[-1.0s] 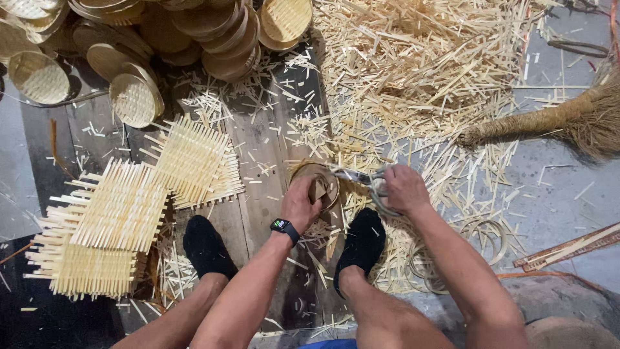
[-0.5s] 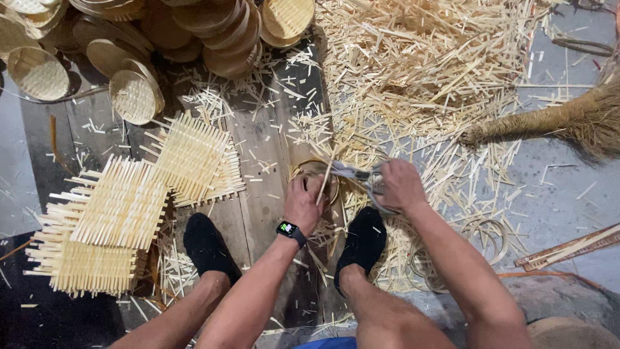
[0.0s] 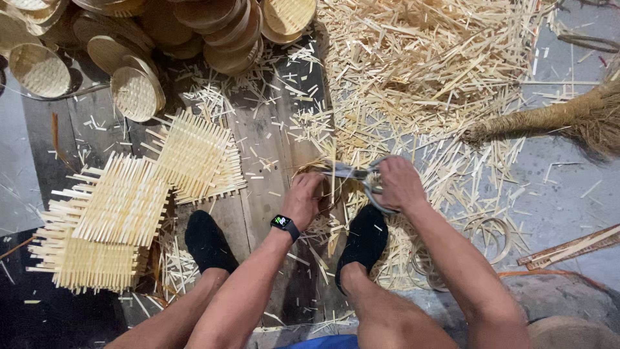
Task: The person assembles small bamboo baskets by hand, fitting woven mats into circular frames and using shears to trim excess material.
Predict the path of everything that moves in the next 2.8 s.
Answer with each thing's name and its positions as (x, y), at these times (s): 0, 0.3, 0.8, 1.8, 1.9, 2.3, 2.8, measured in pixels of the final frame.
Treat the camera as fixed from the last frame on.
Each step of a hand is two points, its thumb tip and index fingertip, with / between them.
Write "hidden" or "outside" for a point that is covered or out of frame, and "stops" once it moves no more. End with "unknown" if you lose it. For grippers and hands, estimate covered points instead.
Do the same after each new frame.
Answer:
large metal shears: (366, 176) (369, 177) (367, 179) (407, 154) stops
round bamboo basket frame with wooden mold: (315, 188) (313, 184) (313, 188) (322, 196) (322, 197) (324, 197) (316, 193)
left hand: (313, 196)/(320, 175) (321, 198)/(312, 172) (309, 197)/(317, 176) (308, 185)/(305, 179) (308, 184)/(304, 180) (306, 183)/(304, 182) (302, 199)/(306, 198)
right hand: (370, 185)/(384, 172) (376, 184)/(391, 175) (377, 184)/(387, 171) (341, 184)/(341, 183) (341, 184)/(341, 185) (342, 188)/(343, 192) (335, 197)/(339, 198)

